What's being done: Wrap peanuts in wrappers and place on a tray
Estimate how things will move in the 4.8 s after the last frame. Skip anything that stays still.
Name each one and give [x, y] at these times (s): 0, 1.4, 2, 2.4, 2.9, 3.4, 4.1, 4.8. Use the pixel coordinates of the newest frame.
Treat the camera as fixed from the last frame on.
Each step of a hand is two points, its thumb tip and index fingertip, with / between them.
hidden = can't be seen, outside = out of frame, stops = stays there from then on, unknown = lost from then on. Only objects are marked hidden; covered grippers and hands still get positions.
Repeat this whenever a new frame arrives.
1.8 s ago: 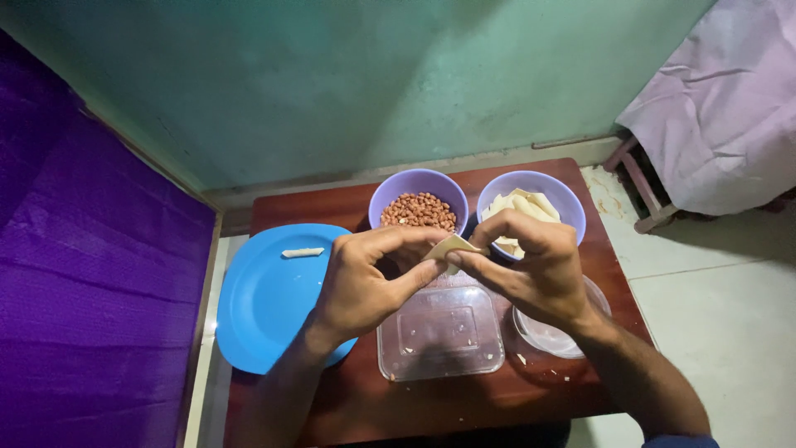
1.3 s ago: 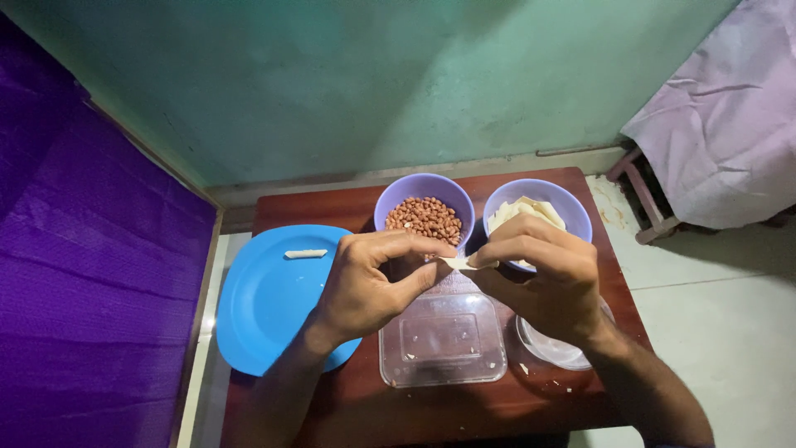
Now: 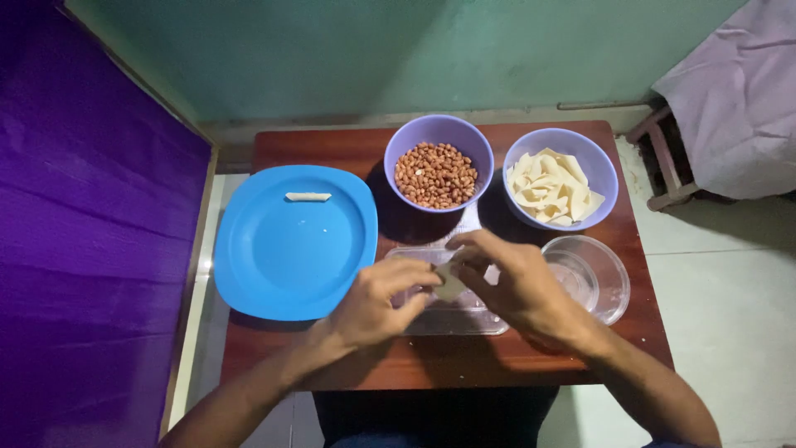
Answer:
left hand: [426, 294]/[439, 280] [426, 302]/[418, 304] [409, 186]/[406, 177] [422, 183]/[422, 165] [421, 171]/[420, 168] [424, 164]/[427, 162] [422, 184]/[423, 160] [415, 169]/[429, 138]
right hand: [458, 274]/[441, 244] [477, 214]/[451, 201] [441, 167]/[447, 163] [453, 154]/[453, 149] [459, 175]/[454, 162] [460, 167]/[453, 163] [433, 198]/[425, 159] [438, 163]/[430, 153]

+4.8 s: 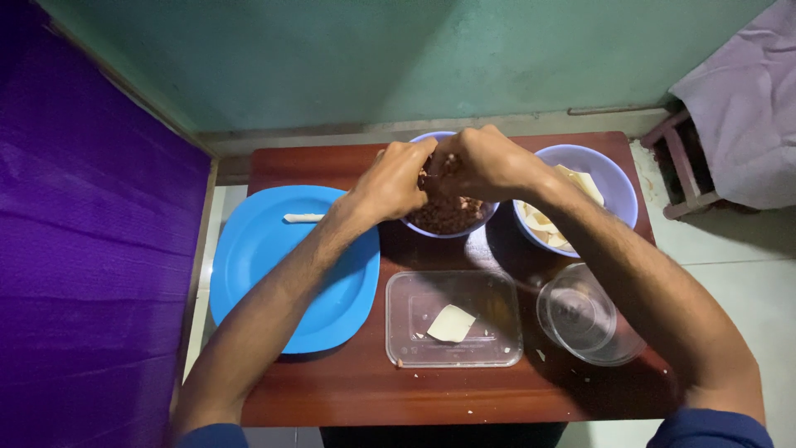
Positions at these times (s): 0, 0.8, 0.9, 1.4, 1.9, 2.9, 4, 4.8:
left hand: [417, 192]/[432, 159] [421, 200]/[416, 192] [419, 200]/[416, 196] [416, 200]/[415, 196] [416, 201]/[416, 193] [417, 201]/[417, 186] [417, 202]/[424, 197] [419, 203]/[426, 211]
right hand: [441, 188]/[433, 176] [463, 180]/[461, 179] [461, 186]/[460, 183] [451, 215]/[460, 206] [459, 207]/[462, 200] [466, 174]/[470, 182] [464, 180]/[478, 178] [461, 163]/[468, 157]

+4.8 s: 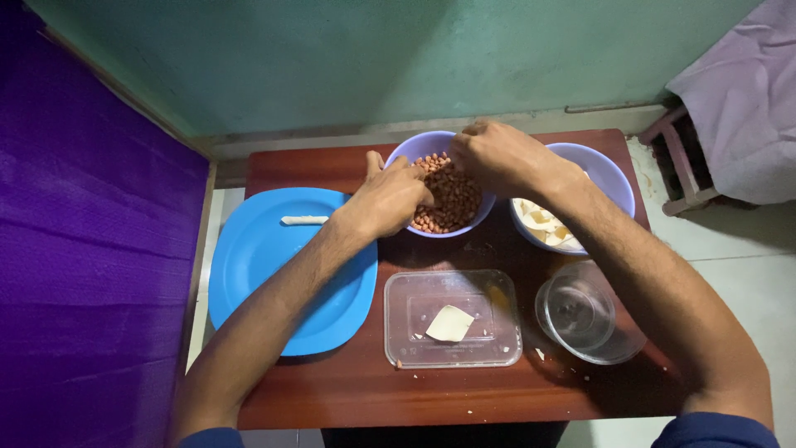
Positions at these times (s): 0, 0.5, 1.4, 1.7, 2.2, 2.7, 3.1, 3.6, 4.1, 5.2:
pinch of peanuts: hidden hidden hidden hidden hidden hidden [436, 175] [450, 204] hidden [451, 331]
left hand: [417, 204]/[424, 211] [410, 186]/[415, 184] [410, 182]/[412, 178] [417, 192]/[411, 182] [416, 192]/[416, 190] [416, 190]/[412, 185] [437, 177]/[428, 171] [451, 213]/[449, 198] [456, 354]/[451, 339] [446, 345]/[447, 334]
right hand: [458, 163]/[465, 157] [440, 170]/[449, 171] [472, 159]/[464, 156] [462, 166]/[457, 159] [454, 160]/[453, 160] [452, 168]/[455, 164] [435, 169]/[430, 172] [448, 214]/[445, 208] [489, 343]/[469, 339] [462, 335]/[455, 331]

